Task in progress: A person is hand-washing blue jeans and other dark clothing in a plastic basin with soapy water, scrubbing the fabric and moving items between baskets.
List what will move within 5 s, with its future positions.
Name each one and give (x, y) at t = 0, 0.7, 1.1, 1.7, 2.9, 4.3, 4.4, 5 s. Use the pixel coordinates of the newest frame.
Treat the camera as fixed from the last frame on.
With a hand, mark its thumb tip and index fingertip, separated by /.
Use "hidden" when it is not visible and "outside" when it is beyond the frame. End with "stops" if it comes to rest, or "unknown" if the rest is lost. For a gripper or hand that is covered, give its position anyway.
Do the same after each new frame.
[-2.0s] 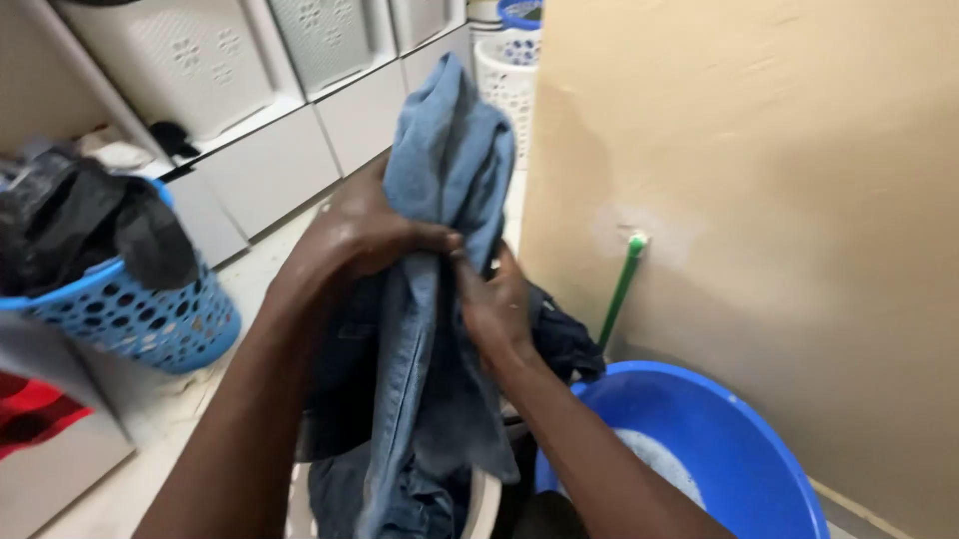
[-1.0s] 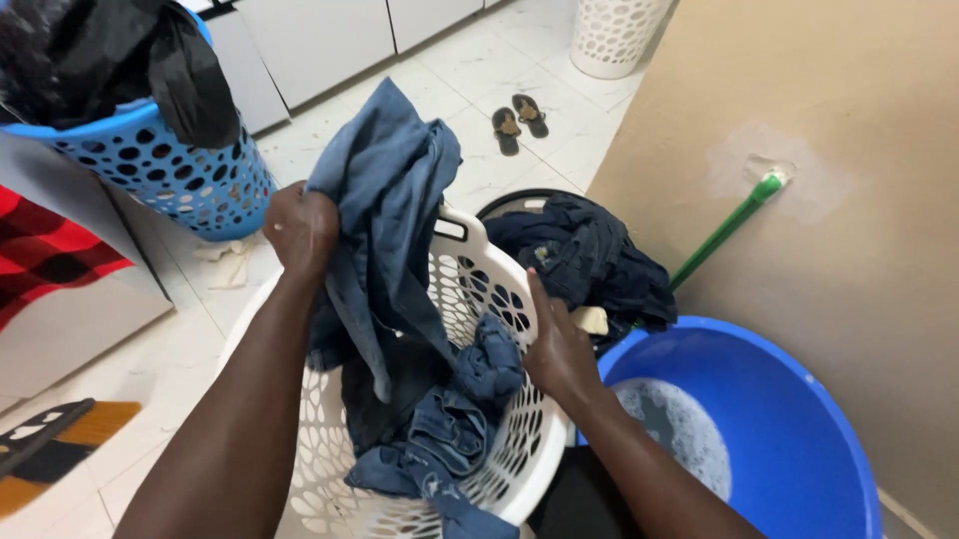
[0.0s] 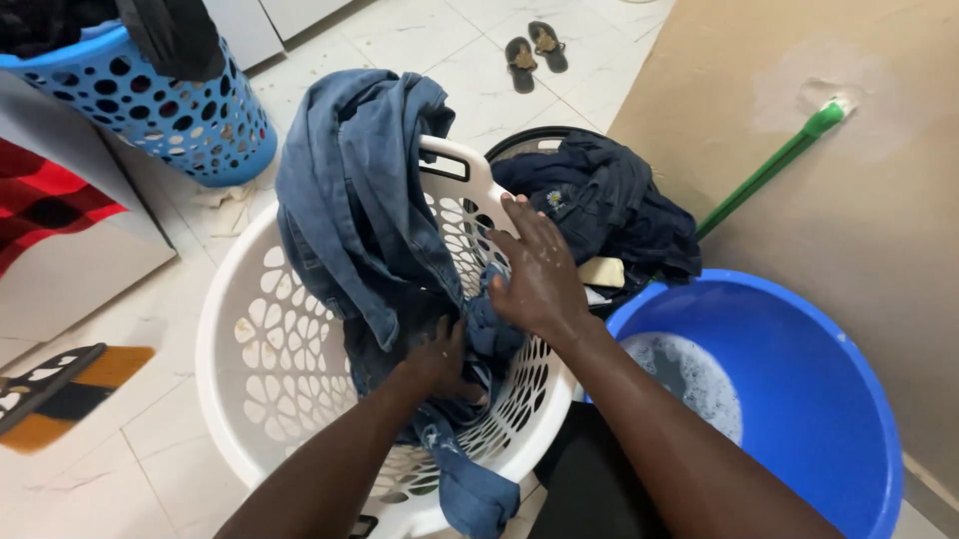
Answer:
blue jeans: (472, 367) (448, 304) (619, 244) outside (956, 496) (930, 475) (910, 467) (861, 424)
left hand: (483, 396)/(462, 322) (458, 199)/(455, 192) (660, 141)/(564, 140) outside/(914, 281) (956, 471)/outside (915, 438)/(853, 443) (895, 407)/(869, 429) (810, 383)/(806, 390)
right hand: (496, 273)/(488, 232) (512, 321)/(470, 240) (666, 183)/(667, 160) outside outside outside outside (935, 427)/(915, 394)

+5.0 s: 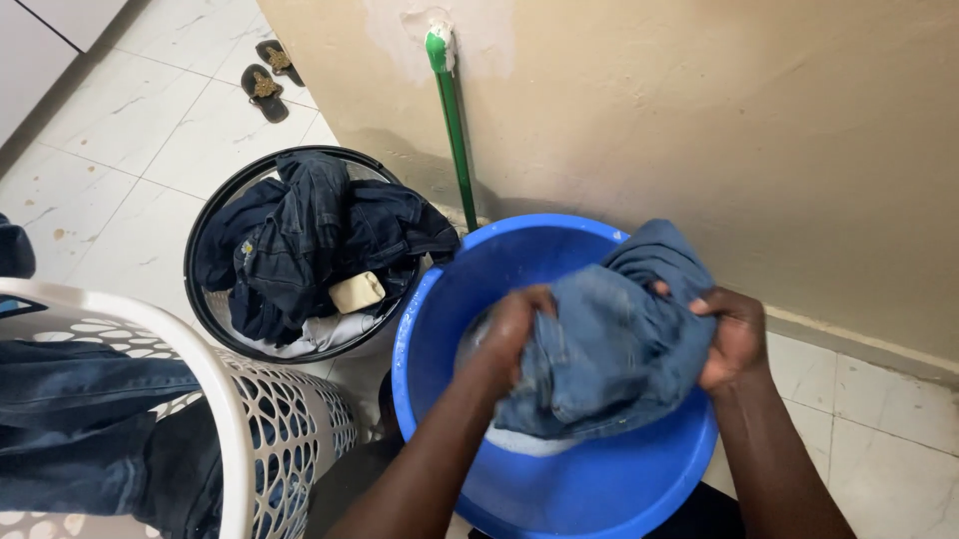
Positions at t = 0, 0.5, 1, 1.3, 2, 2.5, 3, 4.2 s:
blue jeans: (607, 341) (671, 389) (709, 417) (671, 374) (681, 403) (657, 392) (621, 380) (611, 343)
left hand: (563, 317)/(569, 322) (721, 490)/(739, 456) (622, 388)/(593, 386) (561, 377)/(543, 375) (538, 362)/(531, 368) (526, 329)/(530, 345) (540, 361)/(552, 349) (544, 280)/(541, 269)
right hand: (678, 304)/(658, 277) (656, 401)/(647, 324) (797, 404)/(762, 419) (675, 404)/(665, 355) (571, 420)/(566, 391) (518, 367)/(522, 348) (563, 304)/(559, 311) (628, 286)/(615, 267)

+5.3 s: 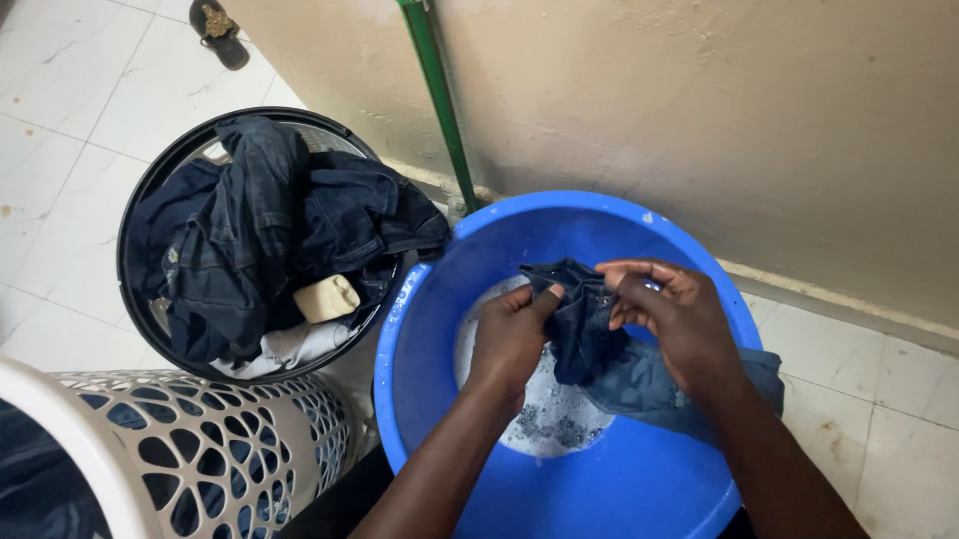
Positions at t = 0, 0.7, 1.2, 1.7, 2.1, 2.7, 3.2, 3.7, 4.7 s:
blue jeans: (629, 367) (627, 369) (633, 375) (634, 368) (633, 363) (690, 404) (643, 386) (682, 380) (635, 376)
left hand: (567, 286)/(575, 290) (565, 299)/(555, 277) (572, 324)/(585, 290) (554, 316)/(581, 283) (555, 301)/(575, 272) (597, 348)/(592, 354) (606, 273)/(607, 310) (555, 265)/(578, 280) (575, 292)/(604, 277)
right hand: (612, 282)/(604, 267) (580, 295)/(586, 266) (575, 287)/(591, 249) (596, 327)/(609, 314) (627, 303)/(636, 290) (622, 277)/(623, 349) (643, 248)/(659, 289) (553, 353)/(550, 358) (625, 288)/(598, 281)

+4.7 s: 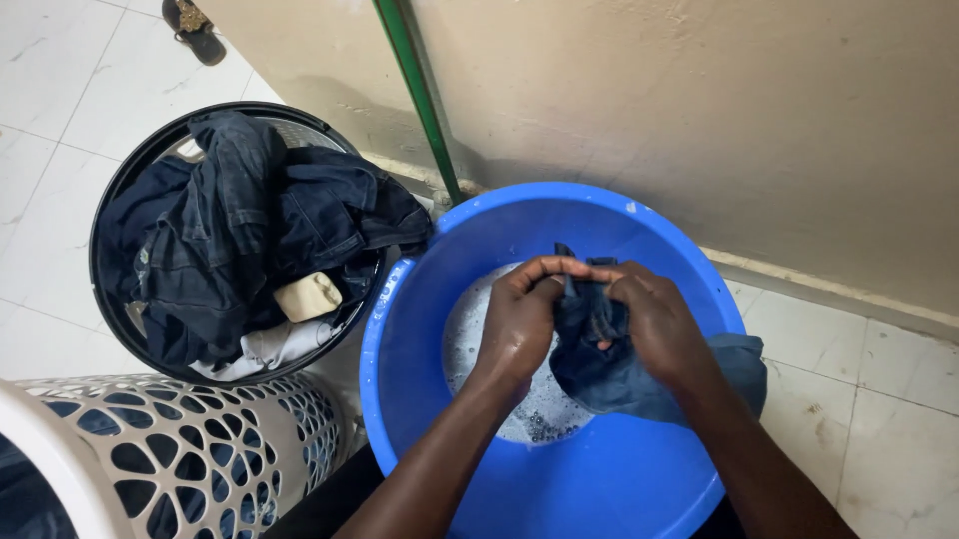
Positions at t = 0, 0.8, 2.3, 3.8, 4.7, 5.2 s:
blue jeans: (622, 367) (622, 376) (634, 380) (644, 369) (675, 382) (674, 398)
left hand: (560, 284)/(590, 268) (553, 298)/(551, 273) (561, 334)/(552, 329) (574, 319)/(588, 312) (580, 284)/(588, 311) (575, 320)/(588, 364)
right hand: (611, 279)/(585, 272) (572, 309)/(588, 325) (640, 339)/(627, 320) (641, 322)/(630, 297) (621, 290)/(607, 290) (613, 286)/(604, 321)

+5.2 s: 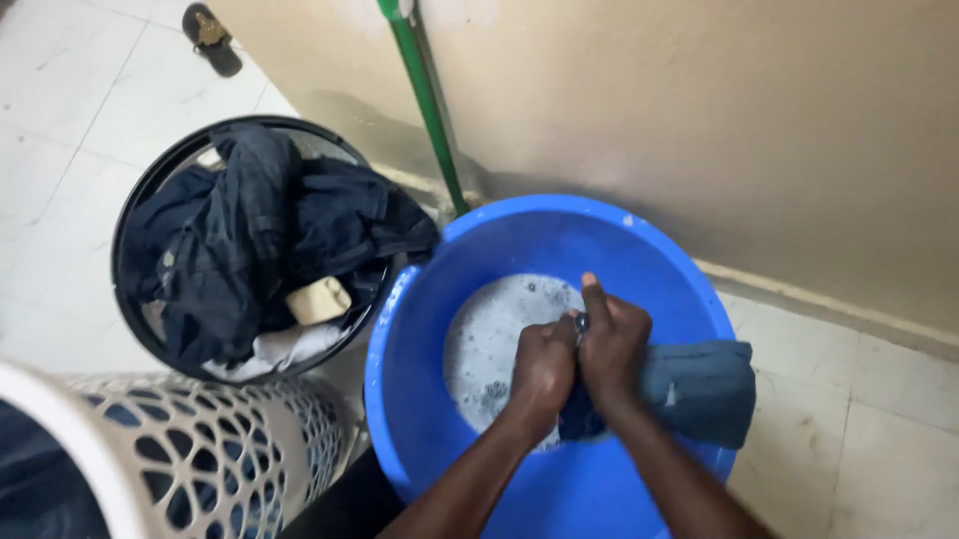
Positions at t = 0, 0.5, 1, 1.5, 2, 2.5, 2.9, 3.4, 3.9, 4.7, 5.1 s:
blue jeans: (667, 389) (647, 381) (581, 368) (646, 376) (620, 399) (666, 374) (663, 390) (662, 383) (623, 370) (623, 357) (622, 352)
left hand: (572, 316)/(585, 358) (559, 319)/(544, 354) (499, 318)/(491, 334) (516, 316)/(530, 303) (531, 360)/(565, 317) (534, 271)/(523, 323) (579, 330)/(588, 330) (592, 340)/(598, 333) (551, 291)/(531, 275) (575, 263)/(585, 278) (579, 286)/(587, 305)
right hand: (608, 282)/(600, 316) (570, 298)/(582, 339) (587, 300)/(586, 292) (550, 318)/(543, 319) (575, 360)/(578, 318) (550, 308)/(564, 319) (567, 309)/(561, 351) (567, 309)/(574, 318) (562, 334)/(558, 326) (596, 280)/(588, 269) (622, 249)/(612, 265)

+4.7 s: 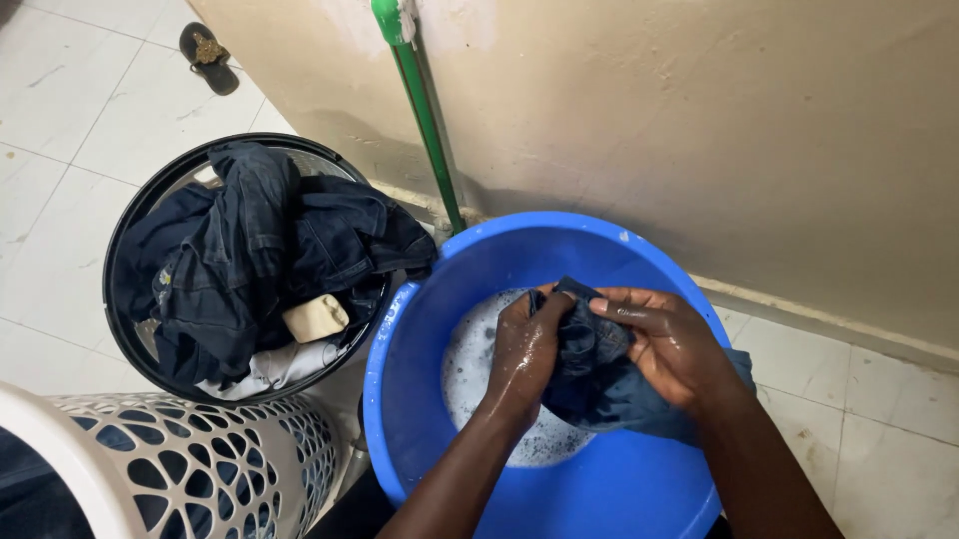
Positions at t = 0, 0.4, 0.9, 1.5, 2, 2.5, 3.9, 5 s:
blue jeans: (622, 382) (621, 377) (671, 396) (620, 382) (634, 370) (672, 407) (618, 372) (615, 392)
left hand: (574, 290)/(585, 305) (578, 312)/(586, 331) (593, 338)/(595, 364) (602, 307)/(582, 321) (609, 310)/(618, 323) (575, 327)/(593, 340) (562, 305)/(567, 318) (541, 270)/(548, 292)
right hand: (594, 306)/(586, 295) (619, 276)/(609, 291) (577, 305)/(581, 374) (594, 315)/(595, 334) (650, 252)/(638, 277) (582, 342)/(581, 394) (620, 260)/(636, 288) (545, 337)/(556, 319)

